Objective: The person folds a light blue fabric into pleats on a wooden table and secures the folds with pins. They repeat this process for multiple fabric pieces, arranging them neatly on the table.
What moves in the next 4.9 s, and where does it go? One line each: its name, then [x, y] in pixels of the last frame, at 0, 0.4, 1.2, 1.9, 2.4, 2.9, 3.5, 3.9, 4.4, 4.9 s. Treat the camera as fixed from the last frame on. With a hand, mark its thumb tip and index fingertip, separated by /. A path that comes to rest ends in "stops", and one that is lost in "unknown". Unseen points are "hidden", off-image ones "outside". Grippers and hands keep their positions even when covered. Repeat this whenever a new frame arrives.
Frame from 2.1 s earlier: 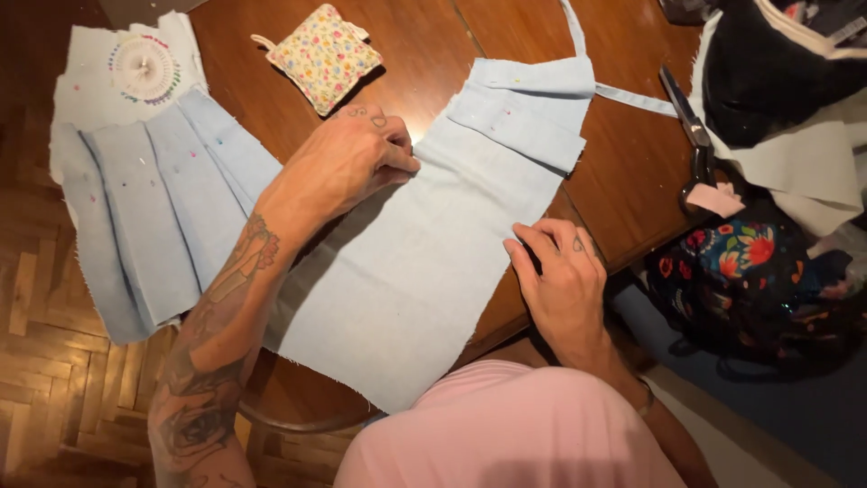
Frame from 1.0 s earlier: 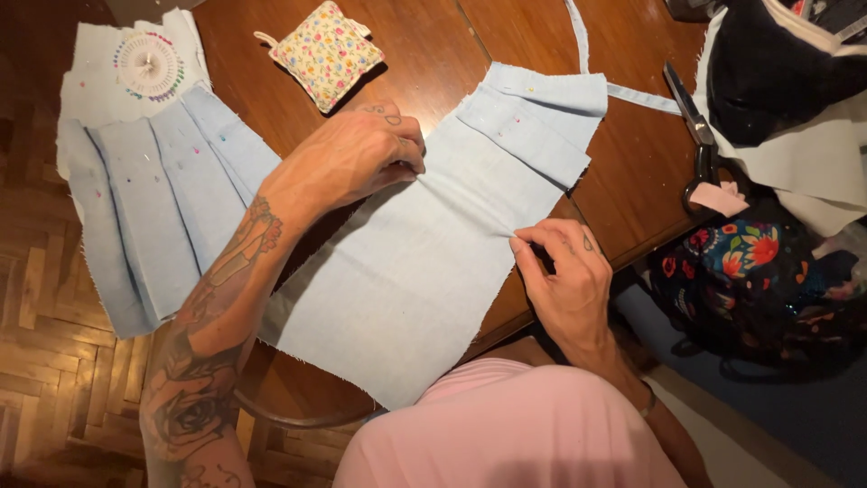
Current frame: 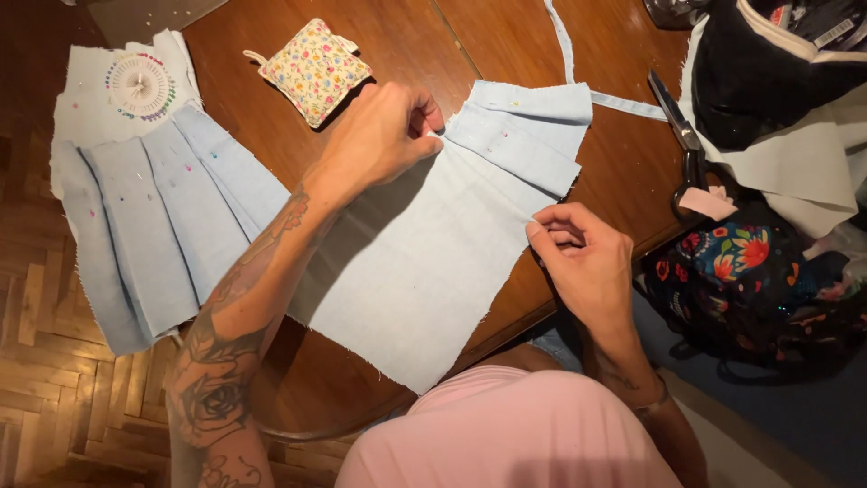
light blue fabric strip: [454, 224] [462, 220] [449, 232] [436, 225] [414, 268] [413, 235] [413, 220] [407, 218] [437, 215] [443, 211]
left hand: [430, 145]/[428, 139] [438, 152]/[435, 124] [451, 188]/[453, 175] [483, 213]/[452, 180] [437, 281]/[416, 235] [474, 207]/[442, 166] [475, 196]/[439, 159] [474, 196]/[446, 153] [435, 176]/[449, 158] [441, 155]/[416, 128]
right hand: [534, 225]/[536, 225] [541, 227]/[546, 223] [540, 215]/[534, 200] [520, 238]/[510, 219] [475, 278]/[468, 254] [431, 95]/[425, 78] [320, 52]/[327, 44] [447, 97]/[445, 97] [467, 176]/[465, 174] [469, 177]/[467, 180]

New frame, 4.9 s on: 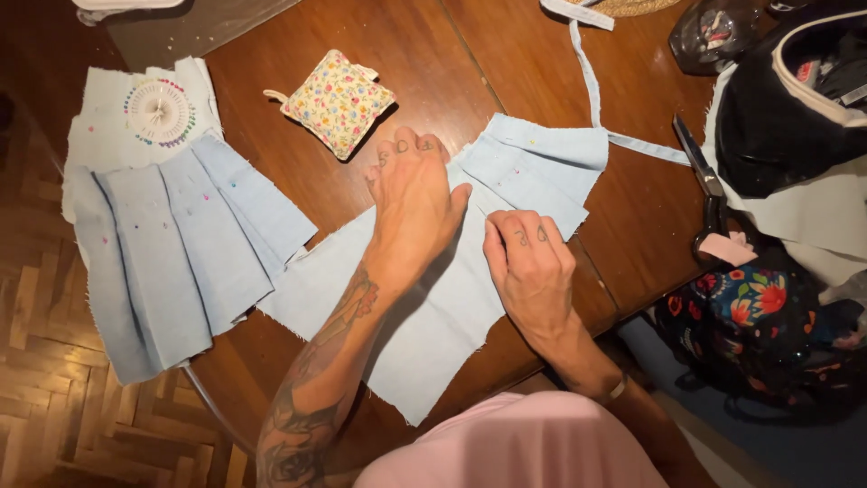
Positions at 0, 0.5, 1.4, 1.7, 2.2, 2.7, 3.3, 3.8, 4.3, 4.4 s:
light blue fabric strip: [463, 248] [465, 251] [467, 249] [461, 246] [472, 259] [465, 255] [465, 256] [467, 267] [462, 279] [462, 278]
left hand: [463, 192]/[438, 164] [477, 206]/[465, 181] [471, 202]/[452, 164] [413, 154]/[415, 131] [415, 255]/[436, 221] [419, 217]/[434, 209] [413, 215]/[425, 206] [409, 227]/[409, 224] [407, 246]/[401, 244] [403, 249]/[397, 248]
right hand: [494, 220]/[492, 222] [487, 217]/[489, 220] [489, 219]/[494, 221] [491, 235]/[495, 232] [531, 291]/[531, 275] [533, 286]/[540, 274] [546, 279]/[548, 271] [518, 309]/[527, 298] [523, 317]/[510, 312] [523, 314]/[509, 310]

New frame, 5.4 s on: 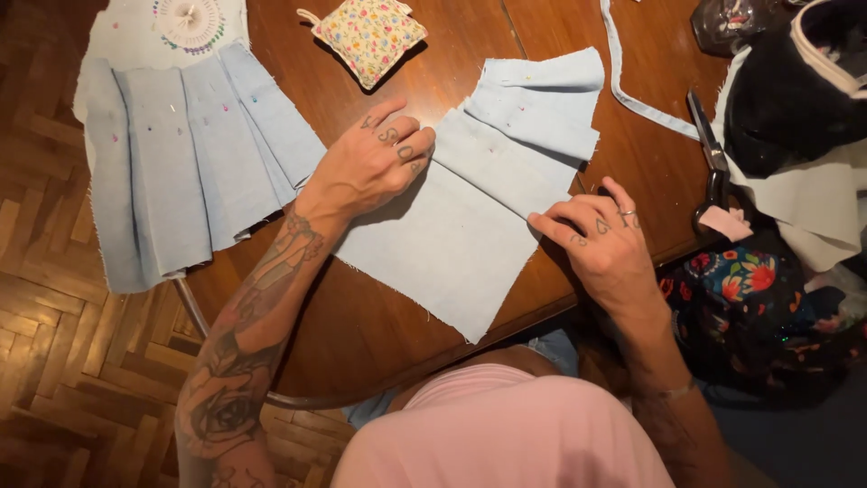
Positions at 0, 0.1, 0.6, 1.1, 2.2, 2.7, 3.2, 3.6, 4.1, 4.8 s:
light blue fabric strip: [481, 187] [482, 185] [474, 183] [472, 169] [466, 174] [467, 175] [468, 171] [473, 170] [477, 168] [481, 167]
left hand: [431, 146]/[418, 154] [429, 148]/[417, 155] [417, 147]/[419, 141] [408, 175]/[430, 137] [452, 199]/[446, 145] [455, 200]/[451, 146] [452, 200]/[450, 147] [452, 188]/[450, 151] [459, 154]/[417, 130] [460, 148]/[440, 123]
right hand: [558, 218]/[536, 213] [565, 220]/[547, 216] [517, 234]/[500, 191] [515, 228]/[493, 178] [396, 19]/[390, 4] [390, 16]/[386, 5] unknown

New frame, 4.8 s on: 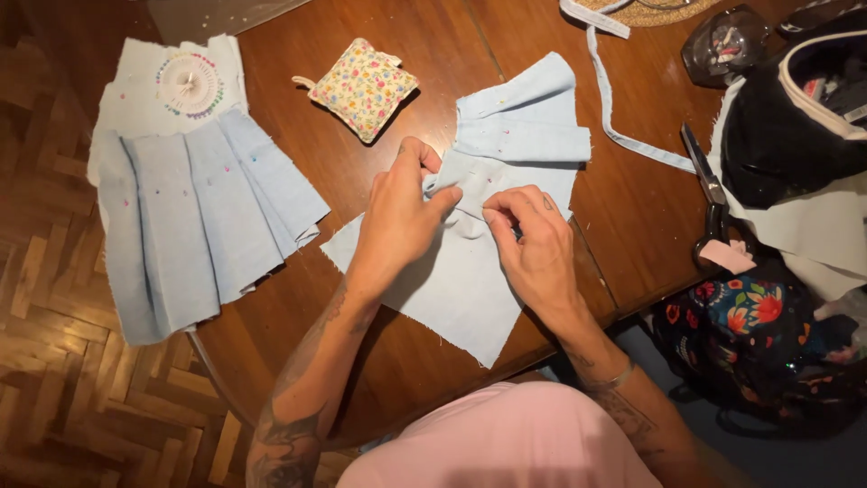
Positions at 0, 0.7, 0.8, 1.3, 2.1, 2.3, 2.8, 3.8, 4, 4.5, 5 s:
light blue fabric strip: [477, 214] [479, 213] [482, 212] [500, 199] [510, 207] [515, 205] [522, 196] [525, 199] [522, 197] [525, 195] [528, 191]
left hand: [456, 197]/[435, 173] [470, 197]/[454, 174] [467, 198]/[448, 173] [408, 225]/[424, 207] [426, 206]/[431, 208] [429, 210]/[430, 212] [425, 198]/[415, 192] [453, 231]/[479, 212] [455, 231]/[479, 213] [451, 233]/[476, 213] [469, 233]/[475, 212]
right hand: [487, 212]/[487, 212] [489, 210]/[492, 210] [487, 212]/[488, 209] [531, 253]/[523, 241] [564, 281]/[561, 271] [569, 277]/[568, 271] [580, 270]/[582, 264] [534, 252]/[548, 244] [525, 245]/[533, 244] [535, 259]/[542, 245] [586, 265]/[580, 263]

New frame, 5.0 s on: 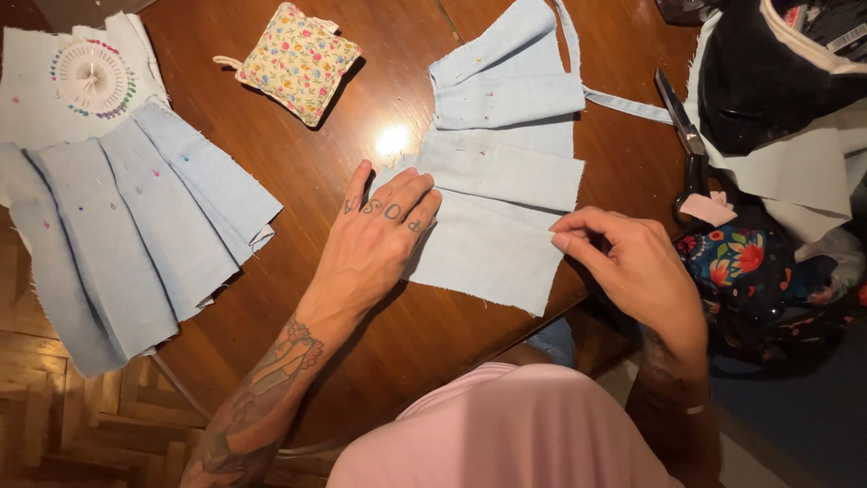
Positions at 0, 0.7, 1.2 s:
right hand: [561, 240]/[554, 237] [548, 247]/[552, 250] [553, 237]/[569, 227]

